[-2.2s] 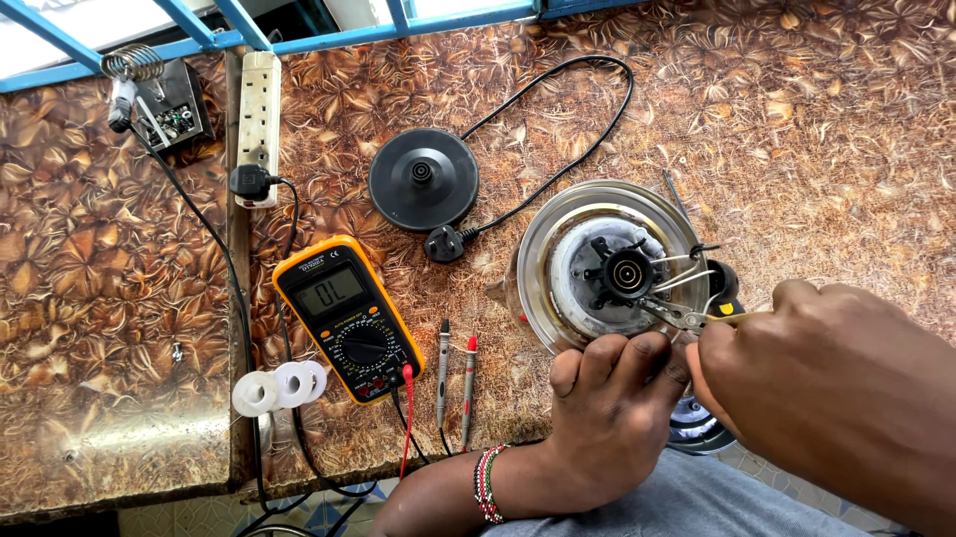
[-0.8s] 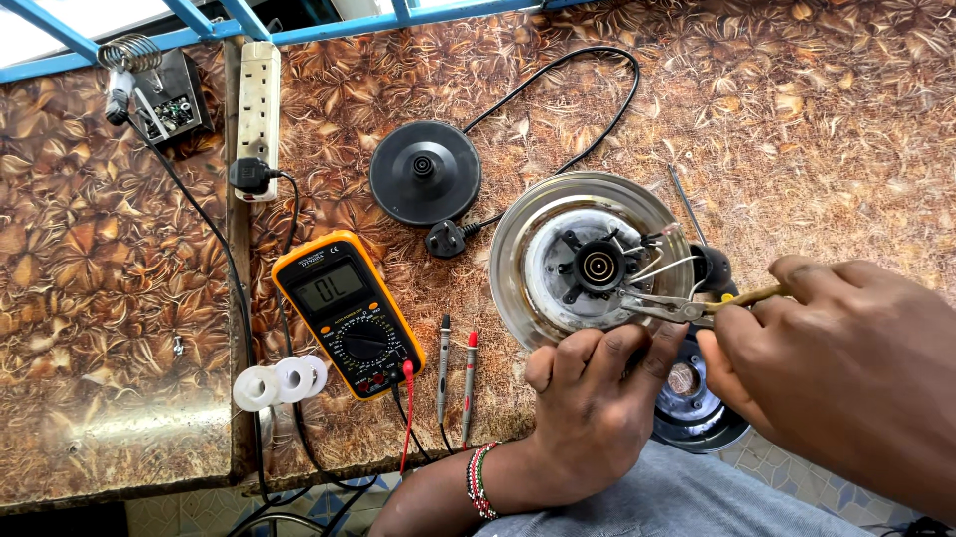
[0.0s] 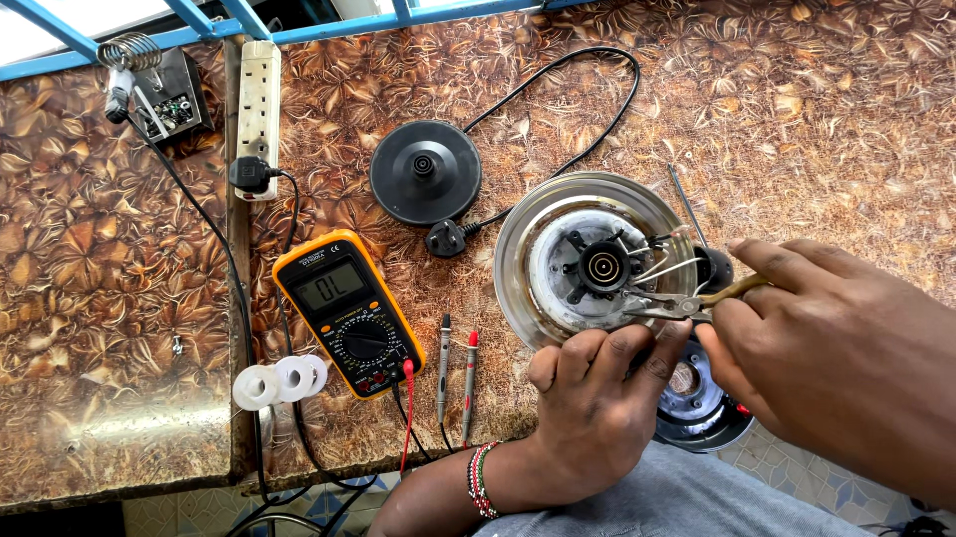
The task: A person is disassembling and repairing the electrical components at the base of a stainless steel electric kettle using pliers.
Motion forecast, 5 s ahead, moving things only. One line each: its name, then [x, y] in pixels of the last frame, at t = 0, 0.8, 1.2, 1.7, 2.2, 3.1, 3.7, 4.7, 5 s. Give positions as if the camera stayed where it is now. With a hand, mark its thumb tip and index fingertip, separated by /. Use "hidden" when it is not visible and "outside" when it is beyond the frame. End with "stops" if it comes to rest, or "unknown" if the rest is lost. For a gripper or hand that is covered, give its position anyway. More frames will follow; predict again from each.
stainless steel electric kettle: [595, 265] [601, 267] [599, 264] [606, 264] stops
left hand: [670, 357]/[685, 322] [672, 360]/[687, 324] [671, 356]/[683, 325] [674, 347]/[681, 336] [654, 360]/[674, 351] [667, 358]/[685, 335] [660, 369]/[675, 356] [676, 363]/[692, 324] [675, 363]/[693, 327]
right hand: [698, 338]/[746, 336] [703, 335]/[767, 363] [702, 335]/[766, 367] [689, 341]/[752, 372] [689, 354]/[744, 385] [694, 347]/[746, 382] [701, 368]/[750, 394] [696, 324]/[777, 328] [696, 326]/[775, 335]

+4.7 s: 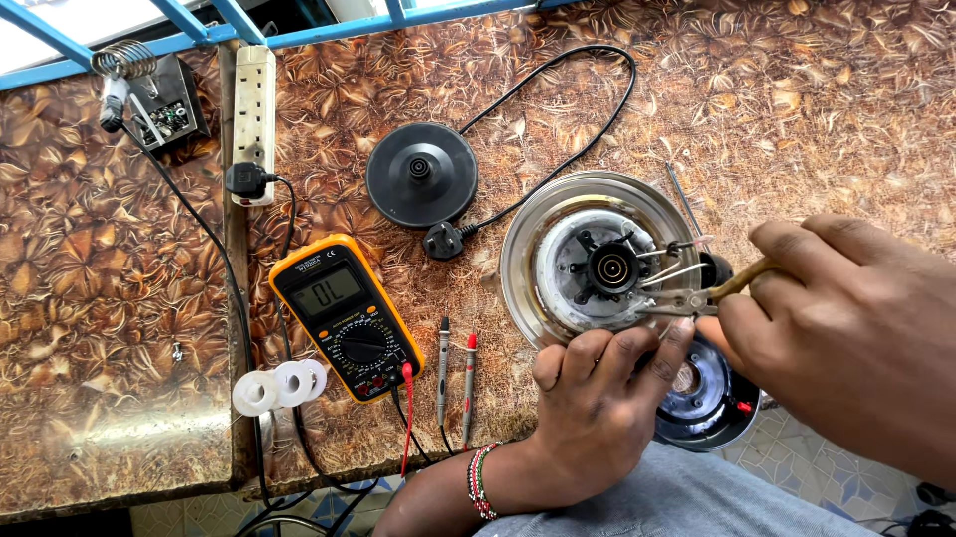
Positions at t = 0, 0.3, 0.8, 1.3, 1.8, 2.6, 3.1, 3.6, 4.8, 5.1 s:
yellow-handled needle-nose pliers: [705, 300] [701, 299] [696, 301] [657, 292] [710, 303] [684, 293] [678, 274] [687, 294] [681, 304] [668, 290]
left hand: [670, 365]/[686, 325] [669, 364]/[687, 328] [674, 359]/[688, 328] [656, 363]/[684, 336] [669, 362]/[687, 325] [662, 359]/[688, 325] [648, 354]/[674, 322] [656, 348]/[671, 317] [647, 348]/[668, 337] [652, 354]/[669, 330]
right hand: [689, 325]/[770, 328] [690, 327]/[770, 335] [738, 309]/[770, 348] [710, 329]/[734, 268] [712, 316]/[784, 350] [727, 329]/[748, 330] [672, 319]/[746, 288] [672, 323]/[755, 337] [673, 332]/[739, 364] [700, 306]/[750, 327]

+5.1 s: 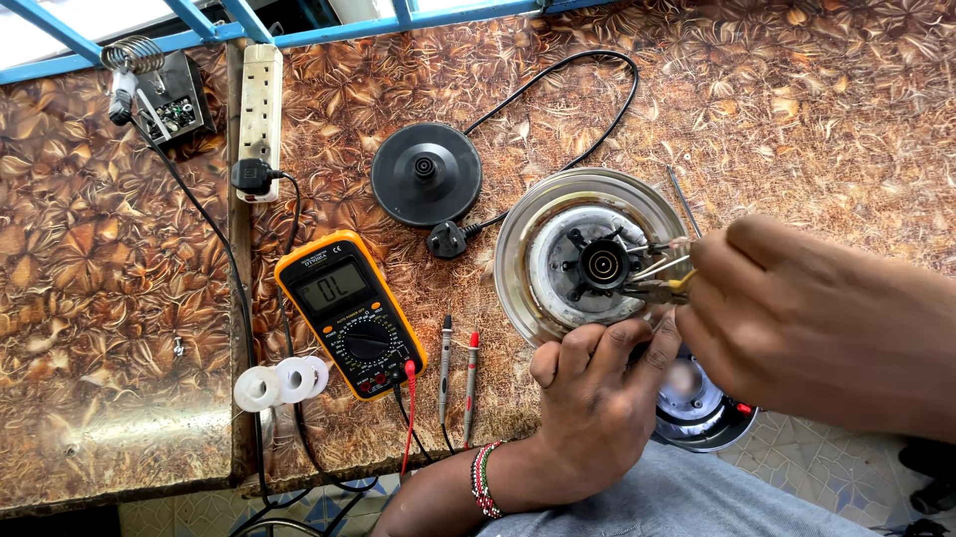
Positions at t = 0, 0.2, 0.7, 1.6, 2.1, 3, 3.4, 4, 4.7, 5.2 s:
stainless steel electric kettle: [593, 263] [590, 263] [593, 262] [593, 261] [591, 262] [596, 262] [597, 263] [566, 249] [585, 260] [577, 260]
yellow-handled needle-nose pliers: [672, 288] [689, 286] [687, 297] [692, 295] [685, 293] [691, 297] [672, 311] [825, 197] hidden hidden
left hand: [656, 351]/[673, 327] [654, 348]/[680, 316] [663, 342]/[677, 323] [664, 346]/[678, 317] [658, 342]/[677, 318] [663, 347]/[677, 319] [659, 346]/[665, 348] [613, 349]/[643, 319] [622, 361]/[573, 296] [623, 352]/[563, 291]
right hand: [703, 303]/[753, 324] [682, 299]/[763, 325] [677, 316]/[750, 349] [694, 304]/[759, 342] [670, 311]/[744, 337] [683, 311]/[754, 342] [668, 334]/[737, 357] [842, 215]/[823, 251] [642, 305]/[642, 263] [634, 389]/[637, 358]

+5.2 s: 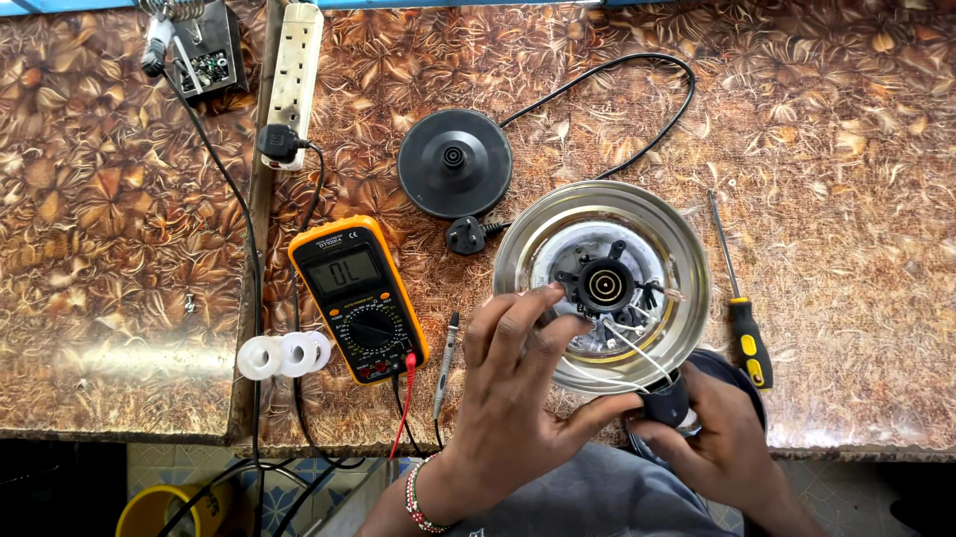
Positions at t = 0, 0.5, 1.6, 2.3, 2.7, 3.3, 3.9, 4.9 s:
stainless steel electric kettle: [602, 286] [590, 287] [588, 284] [589, 283] [591, 283] [604, 285] [589, 286] [576, 292]
left hand: [635, 402]/[583, 326] [618, 403]/[565, 322] [616, 402]/[562, 326] [620, 399]/[565, 324] [621, 400]/[563, 316] [647, 403]/[584, 330] [635, 399]/[563, 329] [648, 408]/[585, 409]
right hand: [638, 425]/[646, 392] [626, 427]/[631, 374] [627, 424]/[633, 394] [632, 420]/[637, 384] [637, 417]/[639, 386] [666, 293]/[675, 262] [665, 326]/[674, 288] [892, 306]/[849, 285]

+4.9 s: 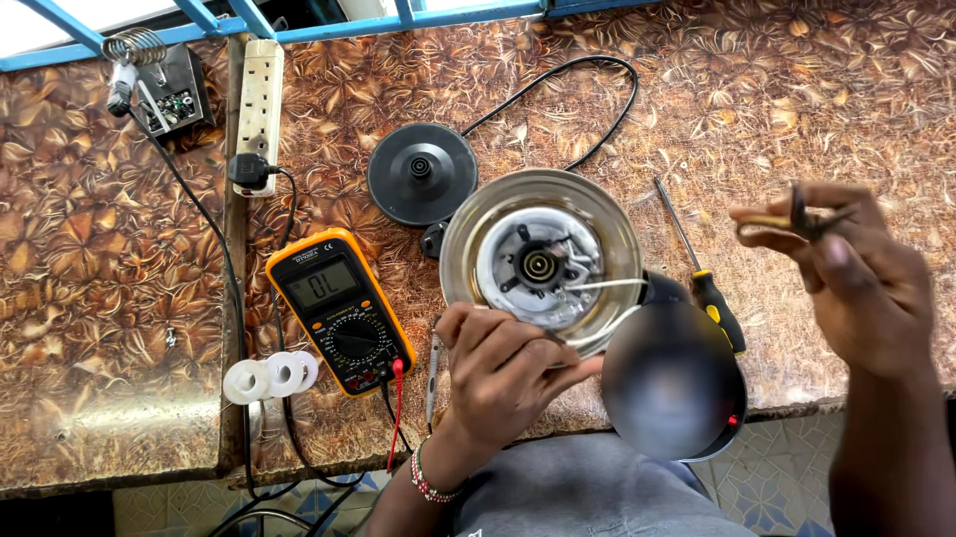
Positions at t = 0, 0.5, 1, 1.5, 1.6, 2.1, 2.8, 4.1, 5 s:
stainless steel electric kettle: [541, 264] [541, 281] [560, 284] stops
yellow-handled needle-nose pliers: [799, 222] [732, 326] [686, 319] [677, 322] [675, 322] [669, 324] [657, 307] [662, 316] [649, 307]
left hand: [620, 362]/[562, 372] [632, 363]/[592, 380] [653, 360]/[623, 380] [651, 359]/[632, 374] [644, 357]/[639, 367] [642, 361]/[637, 363] [637, 357]/[637, 364] [637, 360]/[636, 366] [636, 360]/[634, 371]
right hand: [825, 244]/[786, 231] [739, 348]/[729, 338] [687, 343]/[735, 357] [669, 342]/[731, 370] [667, 342]/[732, 375] [659, 346]/[726, 373] [684, 312]/[704, 328] [634, 349]/[724, 361] [658, 346]/[684, 314]

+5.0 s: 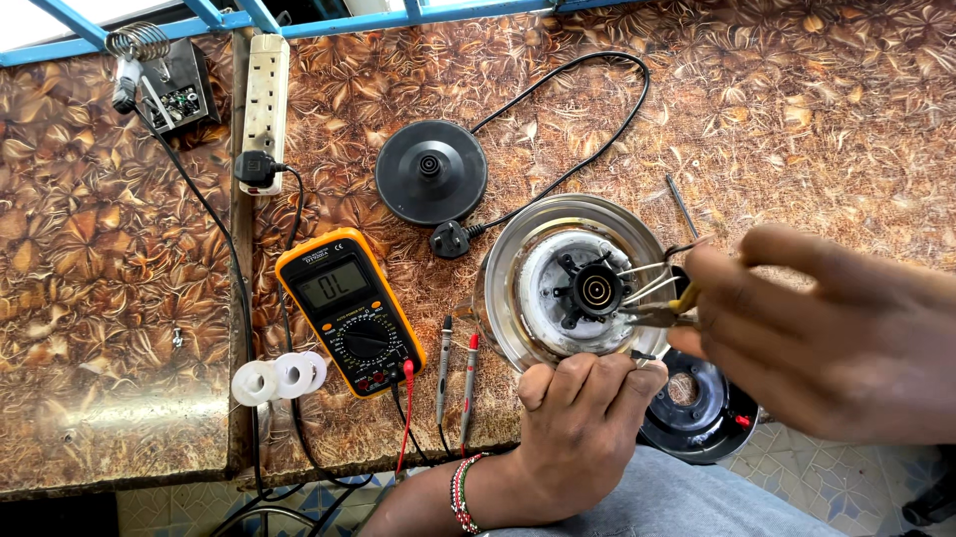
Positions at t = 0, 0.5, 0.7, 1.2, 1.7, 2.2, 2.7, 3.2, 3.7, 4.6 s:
yellow-handled needle-nose pliers: [669, 312] [678, 314] [681, 311] [678, 315] [676, 315] [674, 316] [653, 306] [669, 308] [682, 311] [674, 332]
right hand: [679, 351]/[705, 319] [666, 346]/[744, 335] [664, 340]/[751, 347] [657, 340]/[746, 354] [655, 341]/[745, 352] [657, 347]/[729, 346] [663, 342]/[699, 306] [660, 340]/[726, 318] [668, 334]/[748, 346] [672, 373]/[742, 391]

